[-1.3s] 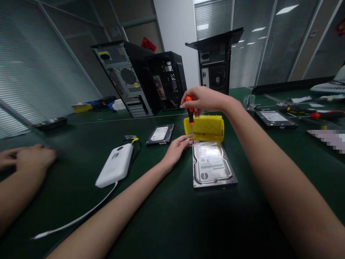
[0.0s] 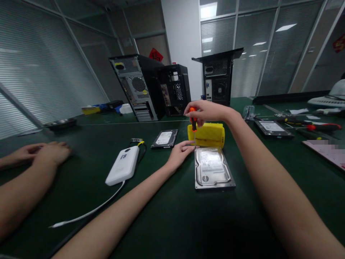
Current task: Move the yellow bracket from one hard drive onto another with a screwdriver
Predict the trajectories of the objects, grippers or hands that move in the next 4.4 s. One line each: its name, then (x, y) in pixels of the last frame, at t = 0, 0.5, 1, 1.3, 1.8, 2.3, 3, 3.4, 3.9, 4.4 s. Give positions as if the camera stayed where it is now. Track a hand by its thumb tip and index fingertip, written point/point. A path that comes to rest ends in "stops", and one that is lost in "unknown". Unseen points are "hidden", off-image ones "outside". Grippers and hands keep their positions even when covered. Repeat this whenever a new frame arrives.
left hand: (195, 147)/(195, 142) (196, 148)/(196, 142) (195, 148)/(196, 143) (195, 148)/(196, 143) (195, 149)/(194, 144) (195, 149)/(195, 144) (195, 149)/(196, 145) (197, 150)/(199, 145) (195, 149)/(197, 145) (197, 149)/(201, 148)
right hand: (188, 117)/(186, 117) (187, 117)/(189, 117) (184, 116)/(187, 117) (184, 116)/(186, 117) (185, 118)/(187, 116) (183, 116)/(187, 116) (186, 114)/(187, 116) (189, 112)/(190, 118) (179, 115)/(182, 118) (188, 112)/(191, 118)

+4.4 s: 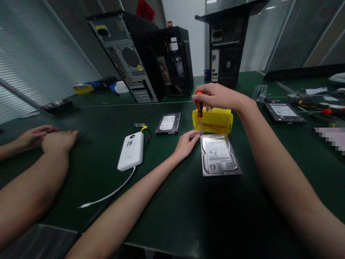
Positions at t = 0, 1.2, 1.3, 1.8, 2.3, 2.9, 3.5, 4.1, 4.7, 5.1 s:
left hand: (200, 135)/(204, 134) (198, 141)/(203, 133) (198, 141)/(203, 133) (200, 141)/(205, 134) (199, 141)/(204, 133) (198, 142)/(203, 134) (197, 141)/(202, 134) (196, 142)/(203, 135) (196, 142)/(200, 134) (194, 140)/(194, 130)
right hand: (194, 98)/(196, 104) (191, 101)/(196, 107) (187, 102)/(191, 107) (190, 99)/(192, 107) (190, 101)/(197, 105) (196, 102)/(197, 106) (190, 104)/(195, 108) (189, 105)/(196, 109) (190, 97)/(196, 107) (188, 103)/(191, 110)

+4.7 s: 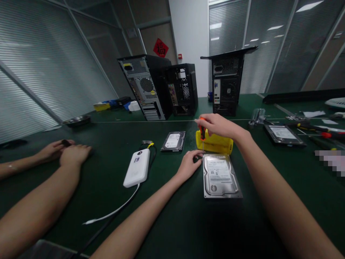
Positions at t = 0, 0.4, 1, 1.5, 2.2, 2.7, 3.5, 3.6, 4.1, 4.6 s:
left hand: (201, 160)/(205, 153) (200, 158)/(200, 149) (199, 149)/(198, 142) (198, 150)/(198, 141) (196, 152)/(195, 142) (196, 151)/(190, 140) (198, 152)/(194, 141) (199, 153)/(197, 142) (200, 154)/(198, 147) (199, 152)/(196, 144)
right hand: (197, 122)/(202, 129) (195, 127)/(197, 132) (196, 123)/(196, 127) (192, 126)/(196, 130) (193, 126)/(197, 130) (194, 125)/(198, 130) (196, 123)/(199, 128) (196, 123)/(199, 127) (196, 124)/(198, 128) (199, 130)/(202, 128)

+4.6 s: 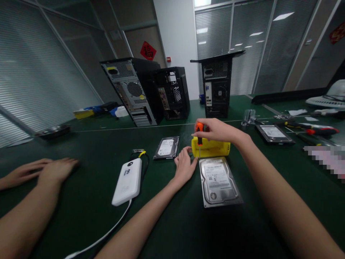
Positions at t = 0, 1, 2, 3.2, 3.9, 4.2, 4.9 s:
orange and black screwdriver: (200, 139) (203, 140) (206, 141) (206, 141) (208, 141) (209, 142) (205, 142)
left hand: (196, 158)/(192, 150) (194, 158)/(193, 154) (194, 159)/(191, 154) (197, 161)/(195, 164) (197, 162)/(202, 156) stops
right hand: (195, 137)/(199, 134) (203, 144)/(199, 140) (207, 145)/(201, 141) (207, 144)/(201, 141) (211, 144)/(204, 143) (212, 145)/(206, 144) (205, 145)/(200, 142)

